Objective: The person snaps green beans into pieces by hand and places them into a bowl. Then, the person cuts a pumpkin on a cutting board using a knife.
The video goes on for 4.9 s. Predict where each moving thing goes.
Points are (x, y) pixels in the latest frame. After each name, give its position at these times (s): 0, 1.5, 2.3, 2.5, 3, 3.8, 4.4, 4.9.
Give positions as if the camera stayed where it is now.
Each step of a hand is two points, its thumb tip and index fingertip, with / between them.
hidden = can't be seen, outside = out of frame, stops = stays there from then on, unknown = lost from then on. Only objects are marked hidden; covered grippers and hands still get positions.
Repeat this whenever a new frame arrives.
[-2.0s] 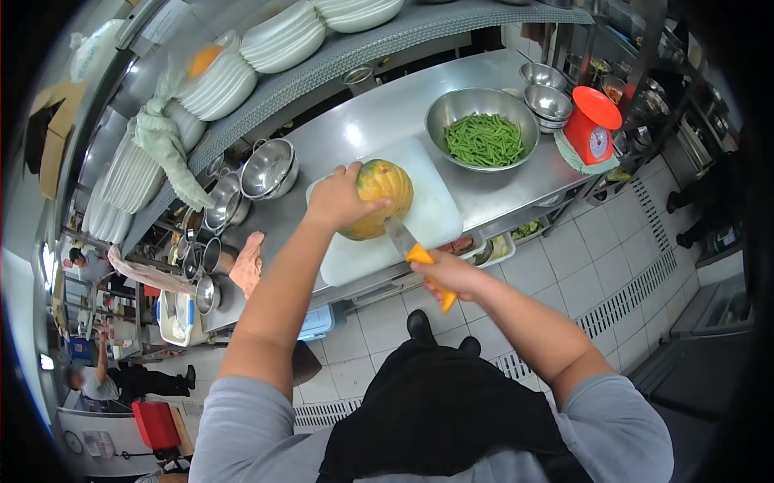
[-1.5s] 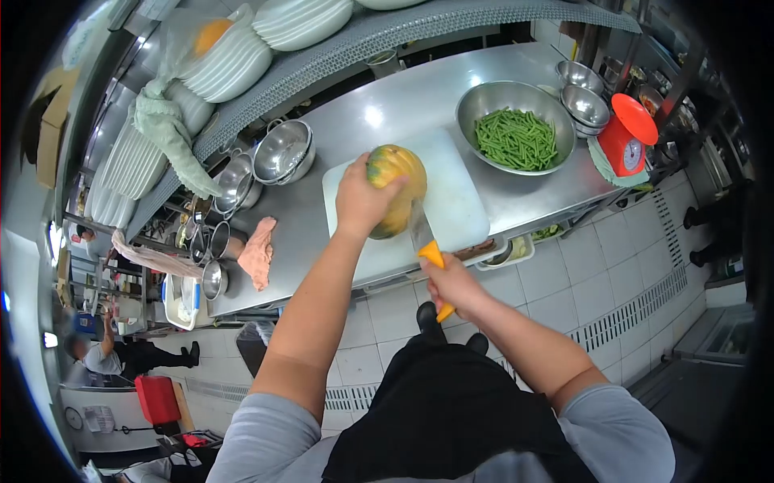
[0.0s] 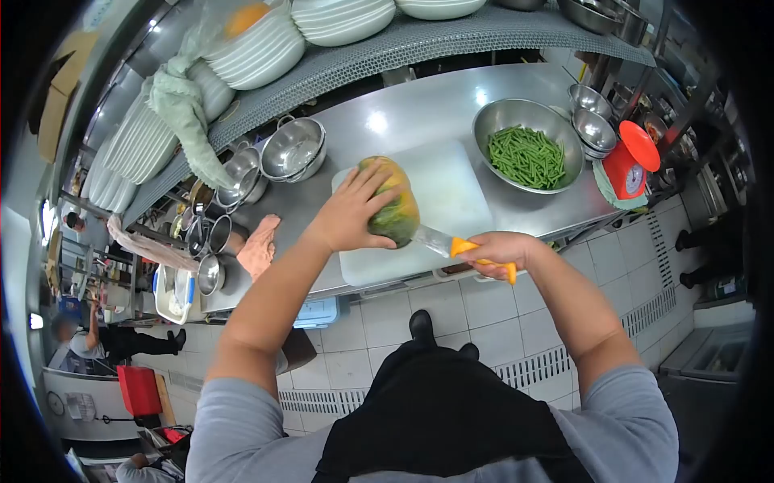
green and yellow pumpkin: (386, 202) (366, 208) (381, 213) (378, 212) (384, 211) (381, 228) (399, 229) (394, 229)
knife with orange handle: (458, 246) (408, 243) (426, 246) (414, 255) (427, 247) (416, 270) (442, 296) (439, 278)
left hand: (396, 229)/(392, 177) (359, 191)/(346, 176) (375, 225)/(355, 186) (375, 224)/(352, 189) (384, 233)/(359, 191) (385, 233)/(352, 212) (410, 263)/(383, 223) (413, 267)/(386, 227)
right hand: (463, 258)/(465, 264) (404, 249)/(412, 254) (415, 261)/(421, 268) (407, 265)/(416, 272) (420, 260)/(428, 263) (418, 287)/(429, 278) (457, 321)/(467, 313) (469, 306)/(468, 296)

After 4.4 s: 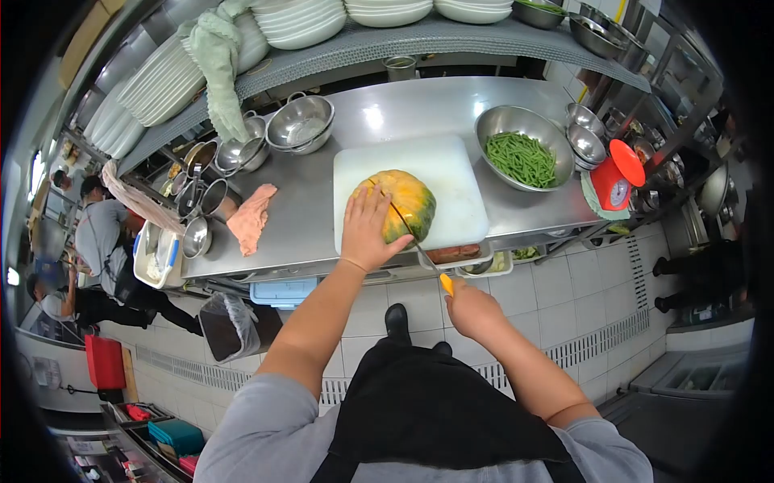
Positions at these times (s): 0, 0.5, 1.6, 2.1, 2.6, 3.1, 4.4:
green and yellow pumpkin: (397, 208) (392, 208) (384, 160) (384, 153) (378, 153) (382, 158) (369, 179)
knife with orange handle: (435, 270) (434, 253) (442, 192) (412, 190) (413, 190) (452, 208) (445, 189)
left hand: (408, 236)/(387, 195) (409, 241)/(389, 199) (375, 167)/(350, 145) (383, 141)/(361, 124) (374, 160)/(361, 121) (379, 162)/(357, 130) (336, 283)/(334, 289)
right hand: (449, 296)/(458, 290) (461, 282)/(460, 274) (442, 206)/(454, 210) (407, 201)/(423, 200) (406, 195)/(422, 197) (455, 216)/(469, 213) (452, 204)/(447, 192)

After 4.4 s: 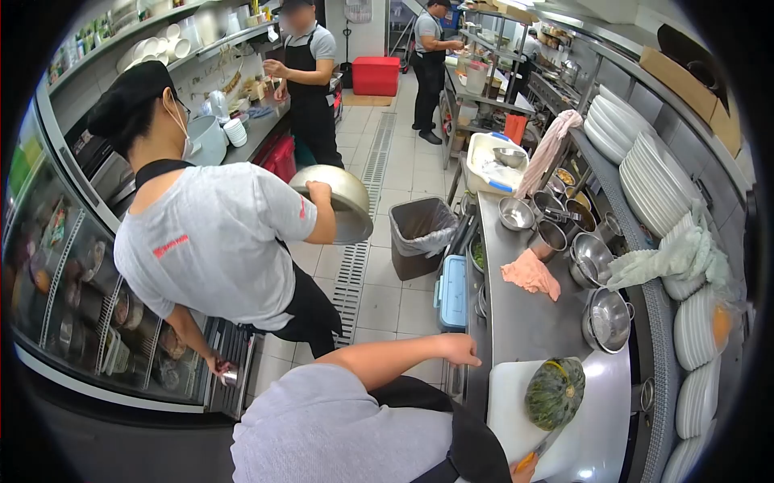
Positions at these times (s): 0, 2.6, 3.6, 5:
knife with orange handle: (532, 456) (543, 447) (545, 446) (540, 452)
left hand: (477, 364)/(468, 359) (353, 345)/(343, 342) (357, 348)/(346, 348) (359, 348)/(350, 345)

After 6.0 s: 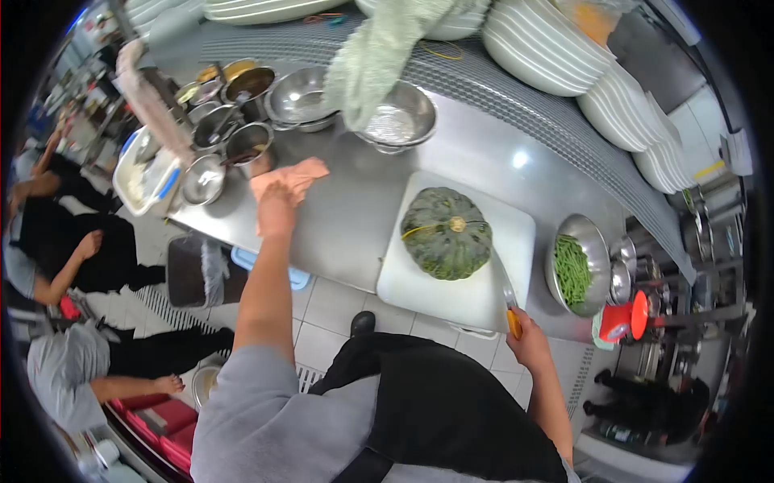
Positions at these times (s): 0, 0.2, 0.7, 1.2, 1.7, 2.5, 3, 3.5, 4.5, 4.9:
green and yellow pumpkin: (446, 233) (446, 233) (449, 238) (452, 250) (451, 249) (451, 247) (451, 248) (454, 249) (457, 254) (456, 255)
knife with orange handle: (509, 302) (538, 312) (545, 283) (535, 293) (525, 263) (512, 231) (507, 222) (498, 210) (529, 243) (523, 233)
left hand: (289, 195)/(283, 187) (293, 190)/(288, 185) (453, 206)/(435, 191) (444, 236)/(421, 207) (445, 230)/(424, 203) (446, 228)/(425, 202) (448, 231)/(427, 202) (450, 234)/(430, 203) (451, 239)/(431, 210) (450, 240)/(429, 211)
right hand: (510, 335)/(515, 305) (541, 351)/(549, 319) (577, 331)/(573, 292) (578, 330)/(562, 301) (574, 296)/(555, 267) (572, 255)/(542, 232) (561, 235)/(531, 221) (542, 208)/(520, 198) (565, 252)/(557, 239) (564, 236)/(556, 225)

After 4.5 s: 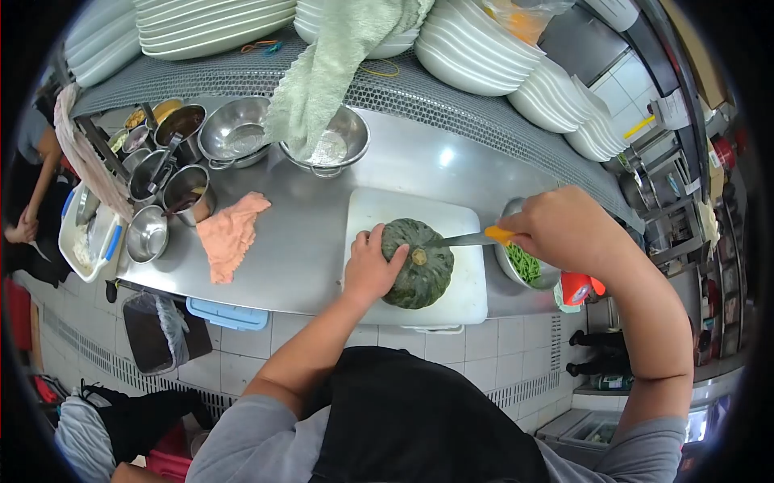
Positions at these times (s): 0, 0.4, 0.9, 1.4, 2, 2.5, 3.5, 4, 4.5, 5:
green and yellow pumpkin: (414, 262) (412, 263) (413, 263) (413, 266) (430, 268) stops
knife with orange handle: (486, 238) (478, 229) (450, 229) (522, 255) (515, 274) (512, 271) (496, 262) (470, 263) (505, 260) (513, 273)
left hand: (405, 249)/(379, 225) (405, 251)/(378, 227) (406, 258)/(378, 226) (395, 293)/(365, 263) (439, 295)/(394, 257) (440, 291)/(400, 244) (441, 291)/(403, 242) (439, 292)/(404, 242) (438, 286)/(405, 237) (430, 289)/(400, 238)
right hand: (521, 238)/(511, 228) (518, 224)/(508, 216) (479, 214)/(484, 201) (564, 261)/(556, 245) (555, 275)/(549, 266) (557, 268)/(552, 266) (541, 256)/(538, 256) (516, 262)/(520, 258) (548, 264)/(542, 246) (557, 277)/(551, 272)

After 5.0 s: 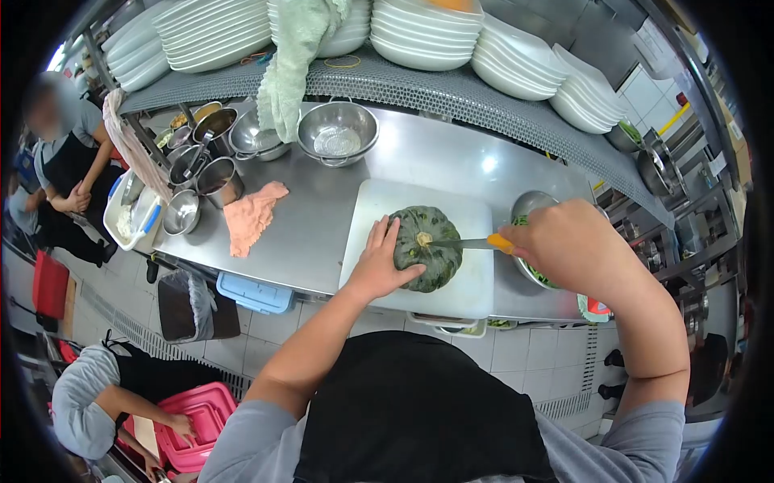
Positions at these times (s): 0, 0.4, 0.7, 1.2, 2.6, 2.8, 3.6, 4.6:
green and yellow pumpkin: (422, 248) (423, 247) (423, 246) (436, 247) (436, 245) (432, 245) (415, 268) (416, 246)
knife with orange handle: (484, 244) (474, 242) (451, 233) (478, 239) (518, 230) stops
left hand: (420, 270)/(393, 219) (422, 274)/(393, 219) (422, 273)/(393, 220) (434, 274)/(410, 219) (417, 224)/(377, 204) (439, 206)/(409, 187) (422, 239)/(387, 221) (411, 230)/(377, 221)
right hand: (529, 245)/(524, 241) (523, 249)/(518, 244) (488, 230)/(490, 229) (513, 247)/(515, 244) (460, 240)/(483, 218) (443, 232)/(465, 208) (423, 254)/(431, 228) (426, 262)/(455, 216)

